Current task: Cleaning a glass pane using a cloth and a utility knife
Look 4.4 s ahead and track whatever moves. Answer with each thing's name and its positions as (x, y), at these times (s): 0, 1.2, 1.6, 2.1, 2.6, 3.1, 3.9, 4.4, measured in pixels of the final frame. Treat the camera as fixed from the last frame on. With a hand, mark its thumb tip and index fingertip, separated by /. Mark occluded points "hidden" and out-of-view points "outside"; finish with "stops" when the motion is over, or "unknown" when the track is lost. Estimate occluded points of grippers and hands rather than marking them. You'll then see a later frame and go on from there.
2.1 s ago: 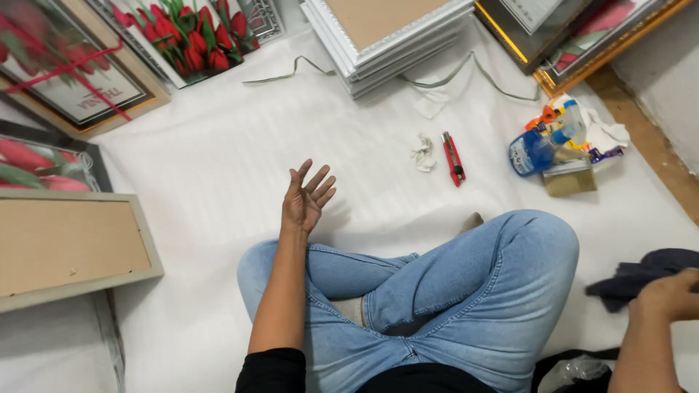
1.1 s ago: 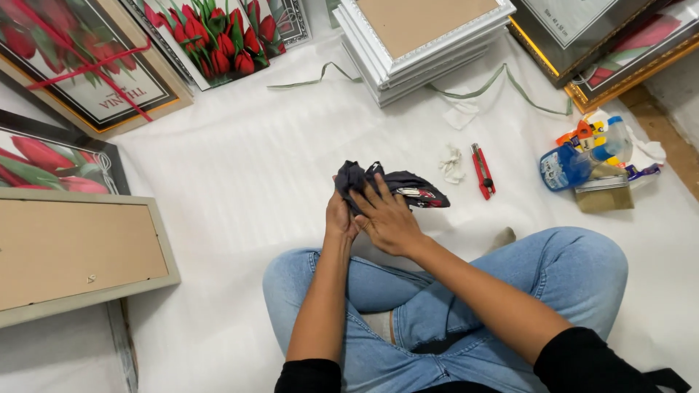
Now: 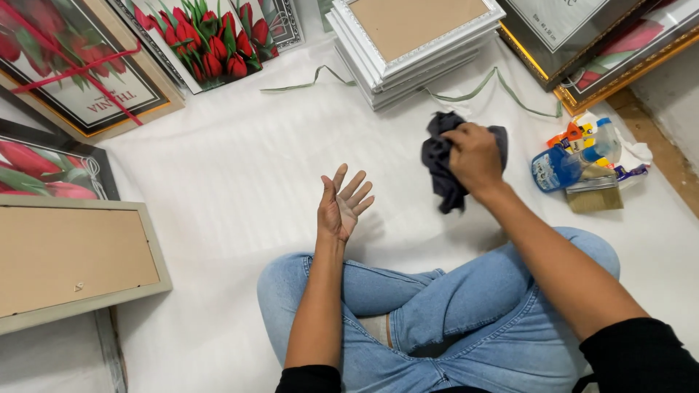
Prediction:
dark cloth with red print: (450, 158) (415, 158) (388, 149) (384, 169) (372, 156) (373, 149) (421, 131) (458, 117)
clear glass pane: (393, 186) (395, 182) (401, 178) (398, 179) (394, 178) (396, 179) (406, 150) (404, 144)
left hand: (321, 174)/(345, 165) (342, 174)/(368, 172) (339, 174)/(367, 170) (336, 172)/(364, 169) (323, 172)/(365, 171) (336, 171)/(373, 175) (340, 137)/(368, 145) (335, 110)/(367, 129)
right hand: (458, 142)/(446, 137) (407, 167)/(411, 131) (370, 153)/(366, 131) (367, 181)/(355, 148) (357, 174)/(345, 139) (365, 155)/(364, 142) (412, 136)/(444, 88) (459, 121)/(465, 111)

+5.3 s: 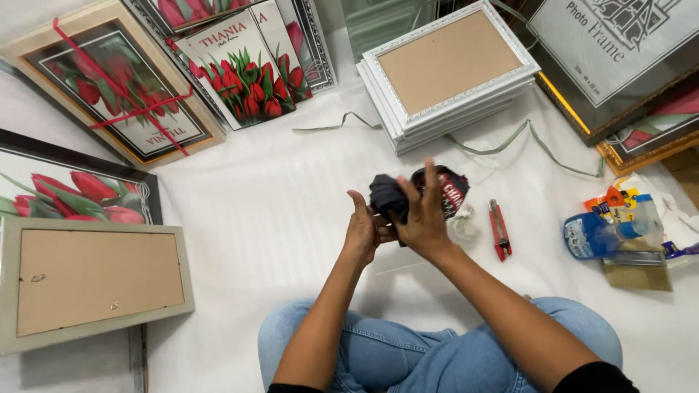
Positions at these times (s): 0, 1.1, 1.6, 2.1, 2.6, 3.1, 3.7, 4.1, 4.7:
dark cloth with red print: (410, 196) (386, 215) (407, 197) (538, 147) (612, 123) (362, 186) (381, 204) (412, 200) (412, 199)
clear glass pane: (426, 213) (403, 194) (401, 200) (410, 189) (405, 187) (408, 193) (416, 210) (445, 218) (444, 225)
left hand: (347, 190)/(390, 201) (310, 193)/(356, 186) (308, 185)/(360, 180) (320, 183)/(369, 184) (317, 180)/(365, 180) (335, 188)/(378, 196) (343, 183)/(382, 199) (372, 179)/(402, 214) (376, 184)/(413, 214)
right hand: (392, 205)/(403, 173) (370, 231)/(371, 206) (381, 216)/(382, 190) (545, 138)/(556, 135) (611, 133)/(630, 119) (370, 221)/(369, 194) (378, 213)/(382, 200) (393, 204)/(411, 168) (396, 201)/(412, 174)

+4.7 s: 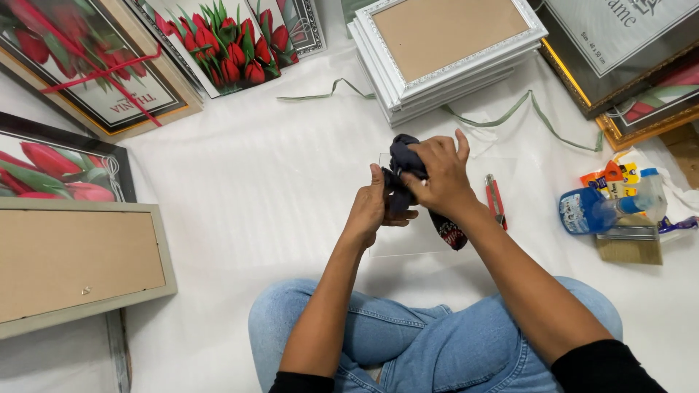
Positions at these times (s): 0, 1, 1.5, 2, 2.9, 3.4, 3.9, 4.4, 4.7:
dark cloth with red print: (408, 177) (405, 176) (405, 176) (404, 176) (376, 186) (449, 150) (371, 195) (479, 162) (480, 188)
clear glass pane: (442, 204) (428, 188) (426, 188) (428, 190) (402, 169) (392, 167) (394, 167) (386, 166) (383, 167)
left hand: (370, 161)/(409, 193) (351, 162)/(393, 175) (350, 164)/(393, 175) (351, 162)/(394, 177) (305, 163)/(357, 159) (297, 160)/(350, 158) (297, 163)/(347, 154) (288, 155)/(342, 155) (284, 153)/(339, 153)
right hand: (391, 180)/(408, 151) (405, 181)/(392, 167) (403, 180)/(388, 169) (399, 183)/(385, 168) (374, 213)/(362, 192) (442, 153)/(444, 128) (373, 211)/(363, 192) (470, 149)/(485, 126) (478, 161)/(477, 139)

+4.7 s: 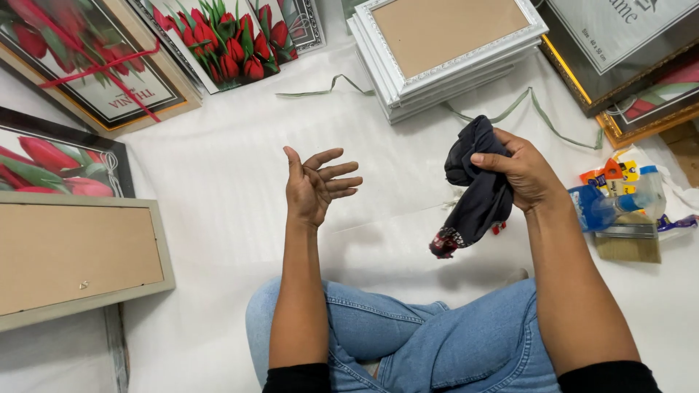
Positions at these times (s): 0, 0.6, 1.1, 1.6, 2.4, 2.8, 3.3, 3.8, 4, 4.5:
dark cloth with red print: (477, 186) (442, 171) (423, 190) (415, 198) (556, 129) (489, 131) (386, 168) (398, 175) (450, 142) (458, 144)
clear glass pane: (380, 164) (357, 166) (327, 160) (348, 136) (414, 160) (420, 159) (410, 160) stops
left hand: (281, 149)/(337, 150) (265, 155)/(321, 141) (268, 155)/(287, 144) (275, 182)/(313, 145) (332, 159)/(364, 158) (343, 160)/(378, 162) (324, 158)/(362, 157) stops
right hand: (476, 158)/(475, 136) (428, 175)/(433, 167) (442, 191)/(428, 190) (427, 164)/(425, 154) (584, 104)/(586, 97) (524, 119)/(534, 89) (368, 209)/(381, 154) (365, 213)/(394, 151) (416, 163)/(454, 118) (396, 183)/(446, 123)

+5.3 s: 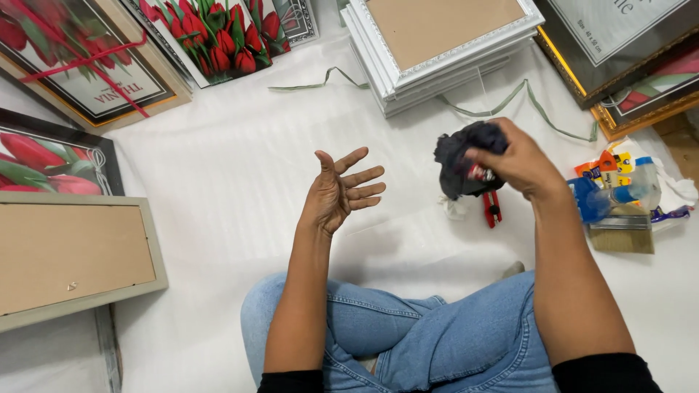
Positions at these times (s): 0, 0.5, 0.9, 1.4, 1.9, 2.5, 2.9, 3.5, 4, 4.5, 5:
dark cloth with red print: (467, 158) (501, 136) (450, 119) (413, 131) (408, 143) (375, 188) (457, 135) (484, 139) (418, 175) (412, 168) (392, 198)
clear glass pane: (408, 151) (406, 151) (405, 150) (415, 149) (414, 155) (402, 149) (395, 151) (407, 124) (356, 128) (339, 160) (335, 158)
left hand: (311, 149)/(363, 152) (309, 151)/(359, 151) (311, 154)/(364, 153) (321, 158)/(372, 158) (320, 155)/(380, 162) (312, 162)/(367, 159) (298, 157)/(361, 154) (264, 208)/(336, 122) (308, 167)/(317, 137) (284, 168)/(315, 146) (276, 164)/(308, 146)
right hand: (465, 153)/(481, 135) (516, 122)/(525, 122) (420, 173)/(425, 132) (367, 198)/(403, 137) (405, 178)/(404, 149) (373, 204)/(374, 177) (443, 144)/(460, 131) (475, 122)/(480, 122) (404, 161)/(418, 151) (404, 183)/(399, 167) (395, 214)/(386, 190)

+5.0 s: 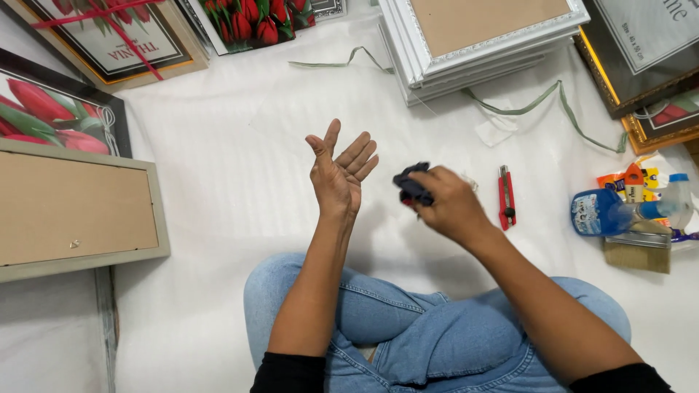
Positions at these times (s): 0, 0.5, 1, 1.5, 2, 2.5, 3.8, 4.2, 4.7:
dark cloth with red print: (414, 184) (399, 194) (455, 142) (458, 145) (452, 147) (419, 150) (492, 126) (491, 131) (433, 141)
clear glass pane: (360, 136) (358, 132) (372, 140) (394, 151) (414, 161) (411, 162) (437, 175) (439, 191) (446, 191)
left hand: (300, 136)/(333, 121) (296, 138)/(327, 119) (320, 131)/(355, 123) (345, 134)/(380, 134) (362, 141)/(398, 147) (362, 142)/(400, 158) (392, 152)/(423, 166) (381, 140)/(412, 135) (380, 143)/(419, 158)
right hand: (415, 202)/(409, 176) (398, 205)/(398, 181) (445, 154)/(452, 135) (441, 158)/(450, 134) (439, 152)/(450, 127) (410, 165)/(420, 132) (478, 121)/(522, 88) (481, 119)/(500, 115) (416, 149)/(441, 104)

